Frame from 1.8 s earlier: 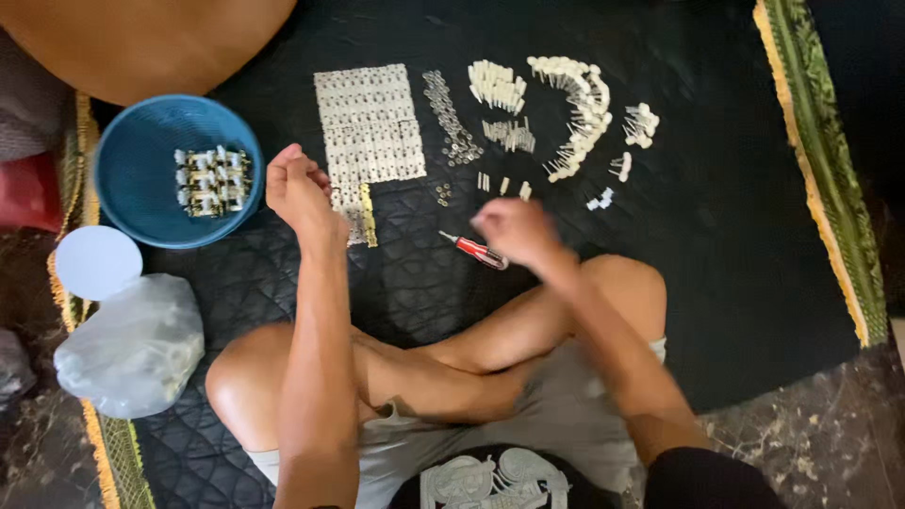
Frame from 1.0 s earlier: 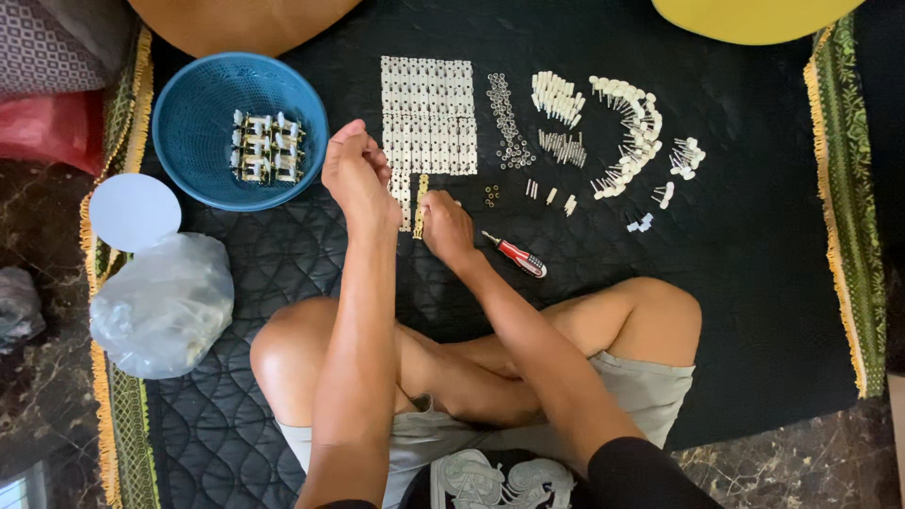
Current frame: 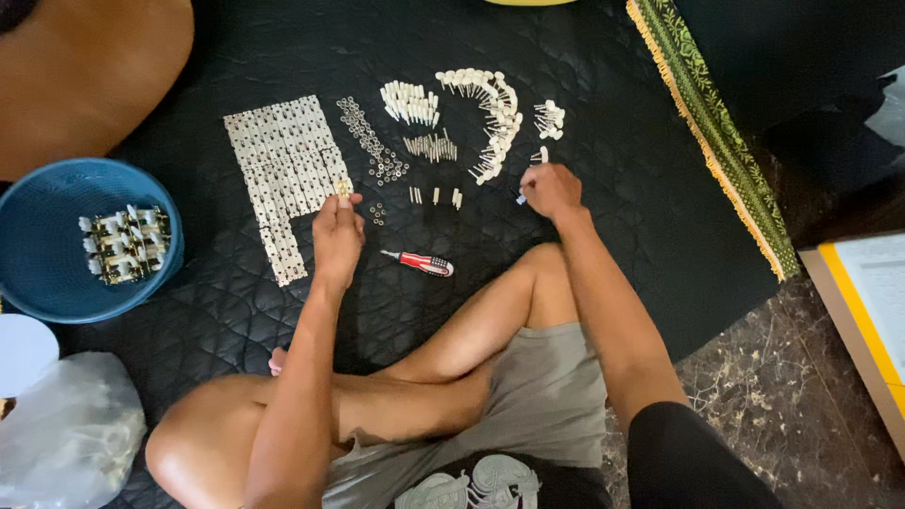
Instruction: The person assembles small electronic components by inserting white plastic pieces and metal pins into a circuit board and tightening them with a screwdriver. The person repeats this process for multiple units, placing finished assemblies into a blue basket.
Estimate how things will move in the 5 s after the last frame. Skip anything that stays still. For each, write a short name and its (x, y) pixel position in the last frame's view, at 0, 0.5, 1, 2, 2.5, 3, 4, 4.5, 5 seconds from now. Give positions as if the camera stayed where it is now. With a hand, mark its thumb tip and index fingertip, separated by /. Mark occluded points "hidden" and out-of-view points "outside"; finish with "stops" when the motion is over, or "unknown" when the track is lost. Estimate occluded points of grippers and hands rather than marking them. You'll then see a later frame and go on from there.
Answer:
gold metal tuner plate: (344, 195) (348, 198) (354, 218) (370, 213) (359, 215) (364, 217) (368, 208) (354, 207) (363, 204)
bluish-white tuning key: (522, 199) (521, 203) (462, 185) (386, 206) (382, 214) (382, 228) (381, 215) (367, 199) (378, 206)
left hand: (340, 201)/(361, 204) (356, 211)/(368, 203) (359, 208)/(372, 208) (371, 224)/(381, 229) (357, 213)/(378, 240) (358, 216)/(377, 244) (359, 213)/(376, 241) (362, 223)/(365, 209) (363, 216)/(372, 211)
right hand: (523, 184)/(519, 186) (520, 206)/(520, 196) (469, 195)/(462, 181) (387, 206)/(379, 199) (381, 210)/(374, 208) (379, 217)/(376, 216) (389, 207)/(385, 223) (439, 204)/(434, 191) (442, 216)/(443, 210)

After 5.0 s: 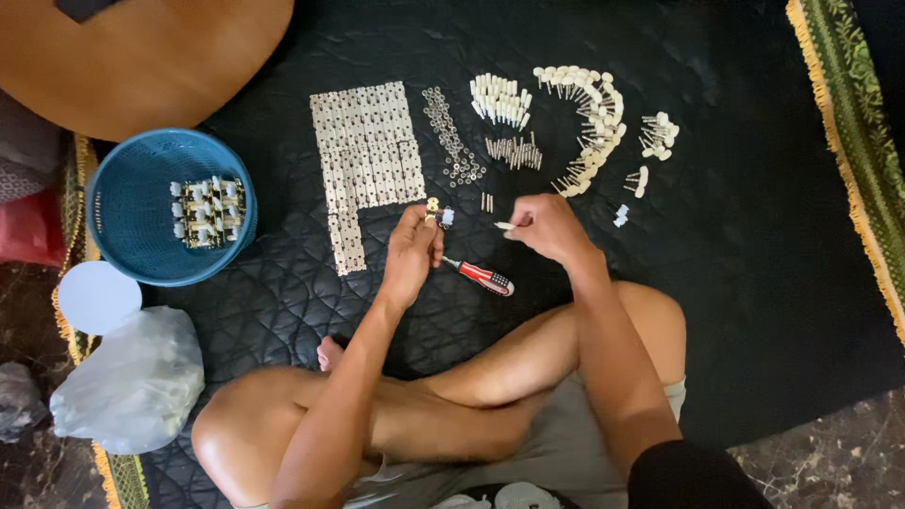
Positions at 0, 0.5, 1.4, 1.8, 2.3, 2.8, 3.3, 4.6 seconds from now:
gold metal tuner plate: (431, 218) (450, 250) (462, 277) (462, 279) (419, 236) (423, 236) (429, 237) (433, 235)
bluish-white tuning key: (447, 216) (468, 231) (482, 259) (479, 260) (435, 232) (438, 233) (445, 234) hidden
white plastic tuner post: (505, 226) (466, 221) hidden hidden hidden hidden hidden hidden
left hand: (429, 225)/(440, 221) (454, 235)/(457, 231) (469, 262)/(471, 252) (470, 267)/(474, 255) (426, 249)/(431, 230) (424, 244)/(425, 232) (430, 241)/(426, 225) (437, 244)/(432, 223)
right hand: (512, 234)/(515, 227) (468, 234)/(459, 219) (474, 252)/(468, 246) (473, 259)/(464, 250) (460, 214)/(459, 212) (452, 222)/(453, 219) (453, 212)/(452, 212) (443, 233)/(441, 228)

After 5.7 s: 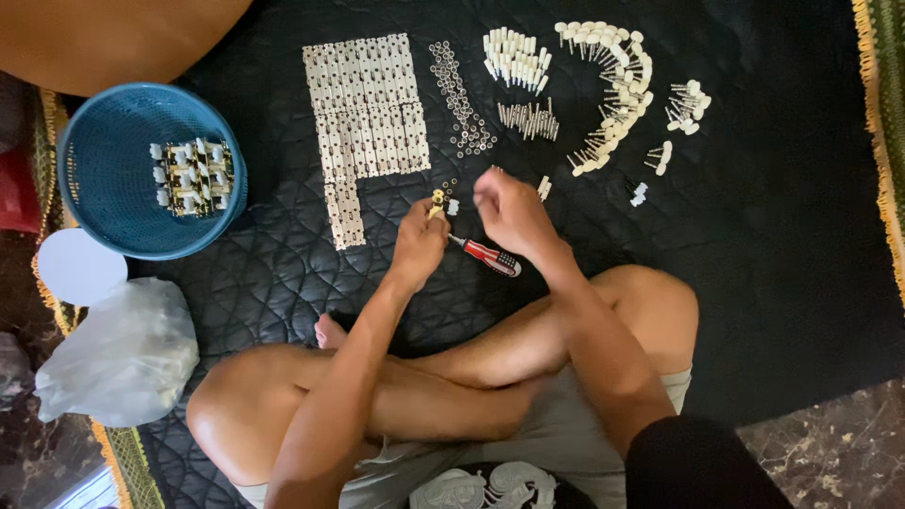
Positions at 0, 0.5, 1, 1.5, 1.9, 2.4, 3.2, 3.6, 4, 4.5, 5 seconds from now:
gold metal tuner plate: (437, 208) (423, 201) (427, 201) (430, 201) (428, 201) (427, 199) (420, 195) stops
flag-patterned screwdriver: (486, 254) (493, 229) (476, 205) (476, 204) (473, 203) (468, 203) (472, 212) stops
left hand: (438, 214)/(443, 204) (426, 210)/(433, 201) (428, 209)/(437, 199) (429, 211)/(435, 199) (429, 211)/(429, 194) (427, 210)/(414, 186) (419, 205)/(396, 175) (414, 205)/(391, 174) stops
right hand: (477, 195)/(473, 189) (494, 252)/(498, 239) (483, 212)/(473, 196) (482, 210)/(471, 192) (480, 213)/(470, 195) (474, 209)/(462, 201) (468, 222)/(476, 207) (466, 229)/(477, 205) (477, 206)/(469, 201) (464, 226)/(477, 200) (463, 221)/(471, 203)

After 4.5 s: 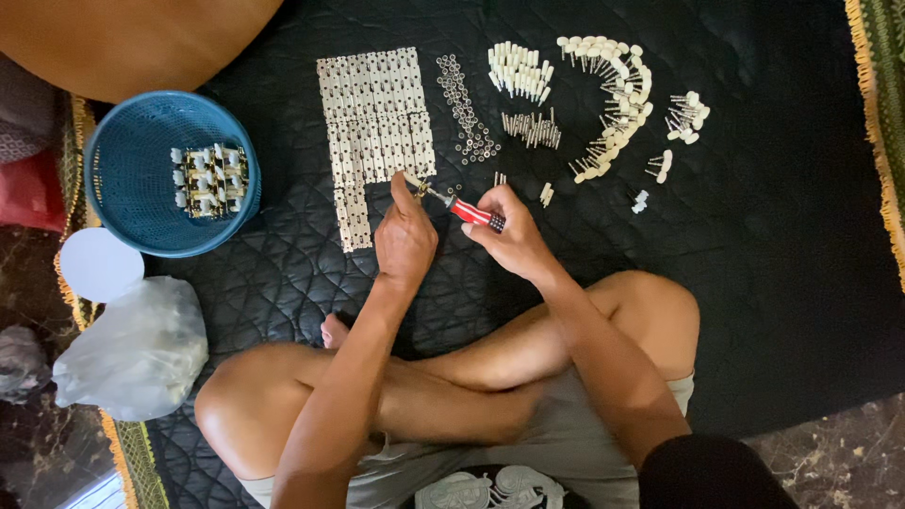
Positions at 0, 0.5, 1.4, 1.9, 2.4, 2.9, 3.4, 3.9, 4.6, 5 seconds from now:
right hand: (465, 228)/(478, 204) (464, 224)/(473, 207) (469, 212)/(464, 210) (477, 202)/(465, 206) (463, 226)/(476, 200) (464, 221)/(473, 203) (474, 209)/(467, 208) (478, 204)/(464, 209) (463, 218)/(470, 206) (464, 225)/(476, 208)

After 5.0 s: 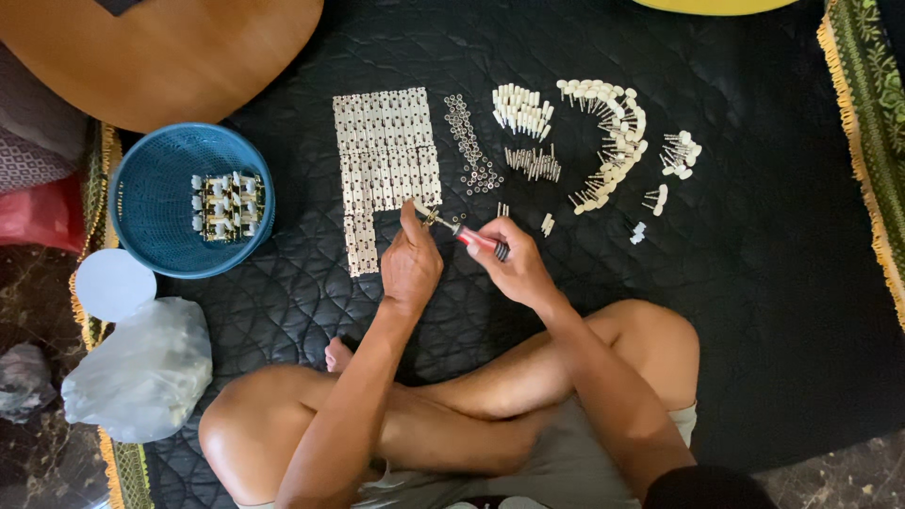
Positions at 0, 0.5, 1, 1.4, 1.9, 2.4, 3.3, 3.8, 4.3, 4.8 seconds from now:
flag-patterned screwdriver: (477, 239) (475, 241) (477, 246) (483, 249) (471, 252) (475, 258) (472, 251) (475, 255) (468, 252) (470, 281)
left hand: (424, 228)/(407, 198) (425, 230)/(408, 198) (429, 232)/(414, 201) (434, 234)/(417, 202) (431, 241)/(414, 208) (435, 239)/(418, 204) (432, 238)/(416, 200) (431, 246)/(414, 209) (430, 235)/(411, 203) (416, 213)/(427, 208)
right hand: (469, 253)/(481, 237) (468, 249)/(476, 240) (468, 251)/(474, 239) (464, 252)/(471, 240) (465, 252)/(475, 243) (472, 241)/(467, 260) (471, 253)/(468, 254) (463, 254)/(470, 250) (473, 243)/(471, 255) (468, 300)/(473, 277)

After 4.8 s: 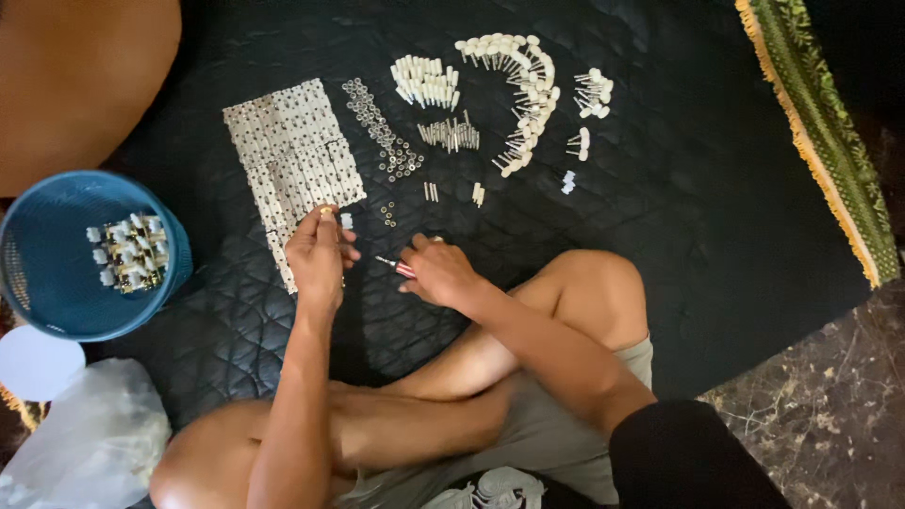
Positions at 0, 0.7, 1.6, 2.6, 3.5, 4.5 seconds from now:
gold metal tuner plate: (330, 233) (346, 240) (355, 225) (379, 217) (375, 221) (369, 224)
bluish-white tuning key: (346, 221) (354, 209) (364, 194) (396, 203) (393, 202) (386, 210)
bluish-white tuning key: (570, 177) hidden (574, 172) (395, 225) (388, 228) (383, 236)
left hand: (327, 215)/(338, 207) (347, 227)/(344, 199) (361, 234)/(357, 204) (379, 225)/(392, 226) (381, 235)/(391, 242) (360, 225)/(376, 242)
right hand: (410, 289)/(410, 265) (536, 177)/(534, 166) (563, 195)/(567, 188) (397, 225)/(386, 212) (394, 226)/(379, 227) (387, 234)/(372, 232)

